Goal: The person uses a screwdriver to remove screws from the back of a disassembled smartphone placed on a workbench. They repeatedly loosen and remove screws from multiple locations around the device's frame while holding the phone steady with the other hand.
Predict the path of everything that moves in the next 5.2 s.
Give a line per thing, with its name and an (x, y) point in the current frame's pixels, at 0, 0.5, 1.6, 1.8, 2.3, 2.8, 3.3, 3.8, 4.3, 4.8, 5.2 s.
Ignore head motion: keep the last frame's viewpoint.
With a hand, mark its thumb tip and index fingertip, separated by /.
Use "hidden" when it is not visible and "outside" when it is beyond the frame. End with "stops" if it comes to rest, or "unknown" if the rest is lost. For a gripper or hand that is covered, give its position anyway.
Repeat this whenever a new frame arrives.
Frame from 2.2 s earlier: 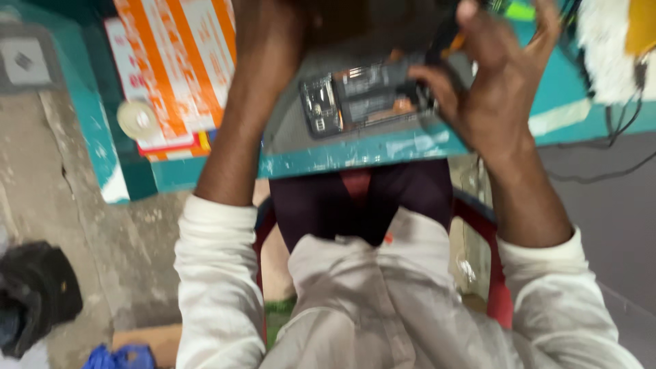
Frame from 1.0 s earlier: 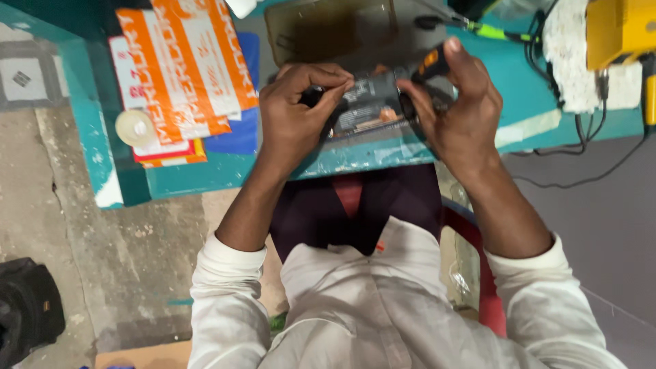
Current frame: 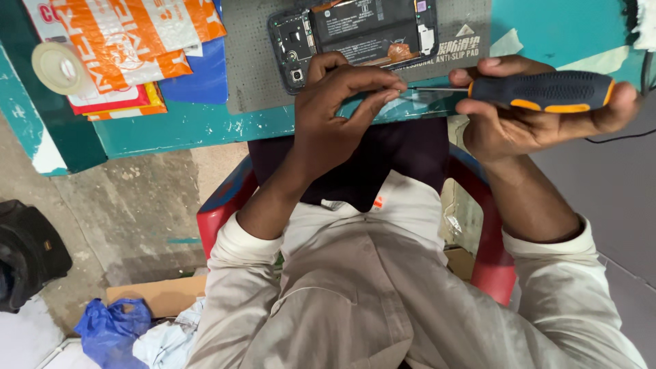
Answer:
black and orange screwdriver: (521, 91) (518, 112) (539, 75) (541, 72) (540, 78) (523, 62) (515, 62) (473, 32) (470, 35) (483, 32) (479, 30)
left hand: (394, 96)/(391, 85) (396, 97)/(393, 83) (420, 81)/(414, 69) (414, 80)/(408, 68) (394, 71)/(414, 57) (384, 72)/(419, 37) (384, 68)/(416, 39) (349, 81)/(375, 36) (301, 108)/(319, 99) (308, 112)/(325, 105) (310, 110)/(325, 103)
right hand: (465, 100)/(616, 98) (476, 114)/(576, 95) (495, 62)/(638, 75) (490, 57)/(642, 66) (496, 61)/(643, 85) (480, 56)/(609, 79) (477, 55)/(590, 74) (440, 51)/outside (439, 62)/(518, 2) (429, 60)/(520, 14) (455, 59)/outside

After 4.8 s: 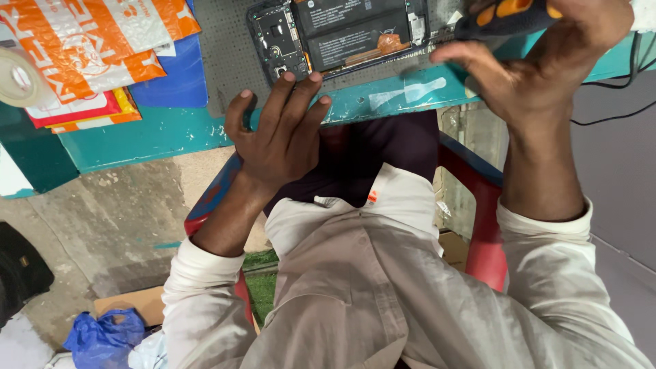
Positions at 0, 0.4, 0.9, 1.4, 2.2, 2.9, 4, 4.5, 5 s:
black and orange screwdriver: (499, 19) (488, 14) (487, 12) (490, 12) (492, 18) (489, 16) (500, 16) (497, 23) (493, 9)
right hand: (436, 50)/outside (460, 46)/outside (437, 59)/outside (438, 57)/outside (445, 59)/outside (450, 52)/outside (453, 35)/outside (445, 42)/outside (450, 43)/outside

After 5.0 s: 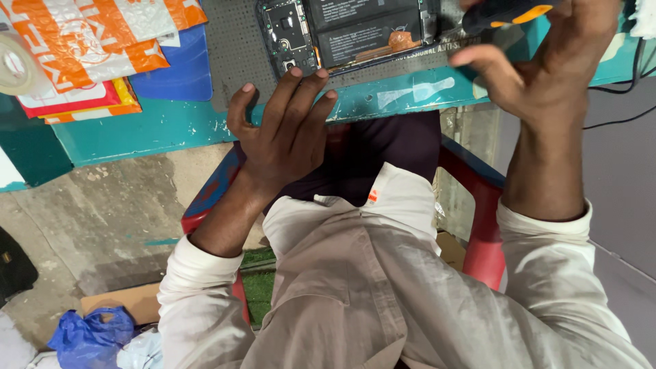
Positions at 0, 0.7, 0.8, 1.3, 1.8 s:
black and orange screwdriver: (499, 13) (498, 20) (492, 19) (476, 30) (448, 14)
right hand: (454, 46)/outside (477, 28)/outside (476, 21)/outside (455, 29)/(526, 6) (468, 18)/(482, 14)

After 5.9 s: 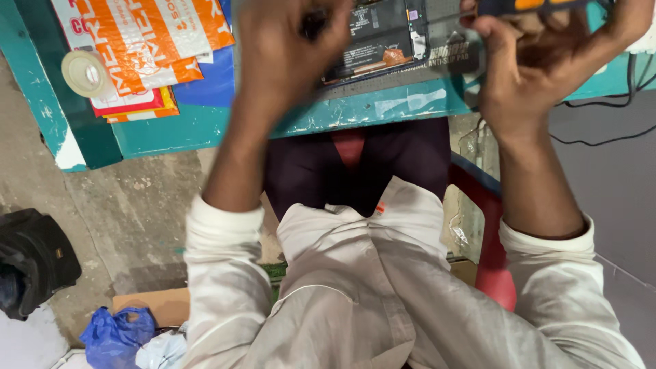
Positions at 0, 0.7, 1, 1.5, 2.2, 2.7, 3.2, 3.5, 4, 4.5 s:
black and orange screwdriver: (518, 5) (497, 72) (500, 71) (496, 89) (489, 89) (488, 92) (490, 101) (490, 106) (496, 100) (492, 80)
right hand: (490, 17)/outside (453, 75)/(591, 63) (455, 80)/(583, 66) (584, 104)/(460, 97) (574, 103)/(457, 93) (573, 105)/(451, 75) (575, 118)/(462, 98) (574, 121)/(459, 91) (508, 119)/(468, 79) (444, 90)/(488, 59)

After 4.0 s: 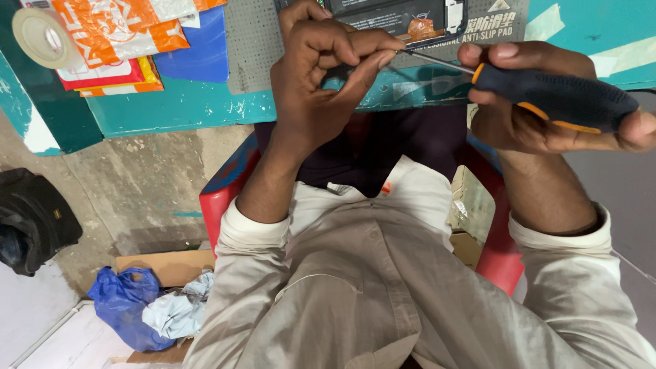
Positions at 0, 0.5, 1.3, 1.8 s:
black and orange screwdriver: (535, 93) (535, 73) stops
left hand: (382, 53)/(352, 54) (380, 52)/(349, 57) (382, 52)/(339, 59) (379, 53)/(336, 57)
right hand: (547, 118)/(503, 64) (472, 79)/(535, 46) (472, 69)/(529, 43) (469, 73)/(528, 40)

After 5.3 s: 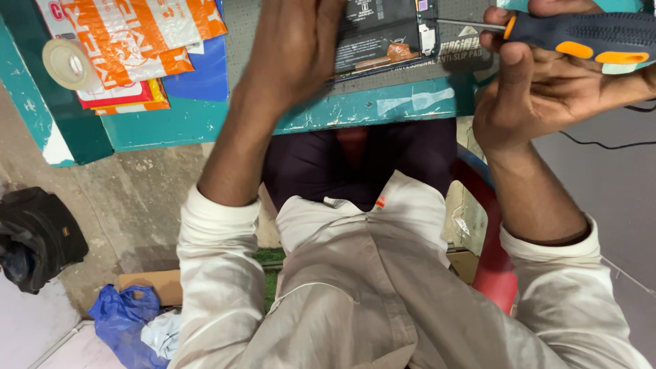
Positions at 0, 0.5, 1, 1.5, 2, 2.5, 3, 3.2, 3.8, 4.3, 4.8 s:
black and orange screwdriver: (566, 35) (560, 44) (496, 120) (486, 120) (487, 118) (533, 73) (513, 74) (508, 75) (502, 71) (480, 51) (463, 29)
left hand: (345, 1)/outside (376, 53)/(358, 11) (385, 70)/(374, 46) (388, 73)/(382, 43) (399, 67)/(395, 27) (423, 71)/(437, 23) (386, 63)/(419, 16) (386, 61)/(419, 11) (387, 62)/(417, 8) (375, 65)/(387, 20) (339, 129)/(351, 125)
right hand: (516, 41)/outside (514, 57)/(629, 39) (591, 158)/(475, 92) (484, 126)/(463, 87) (563, 160)/(466, 91) (498, 62)/(617, 88) (495, 63)/(579, 82) (483, 61)/(554, 65) (481, 55)/(562, 73) (430, 69)/(507, 28) (440, 61)/outside

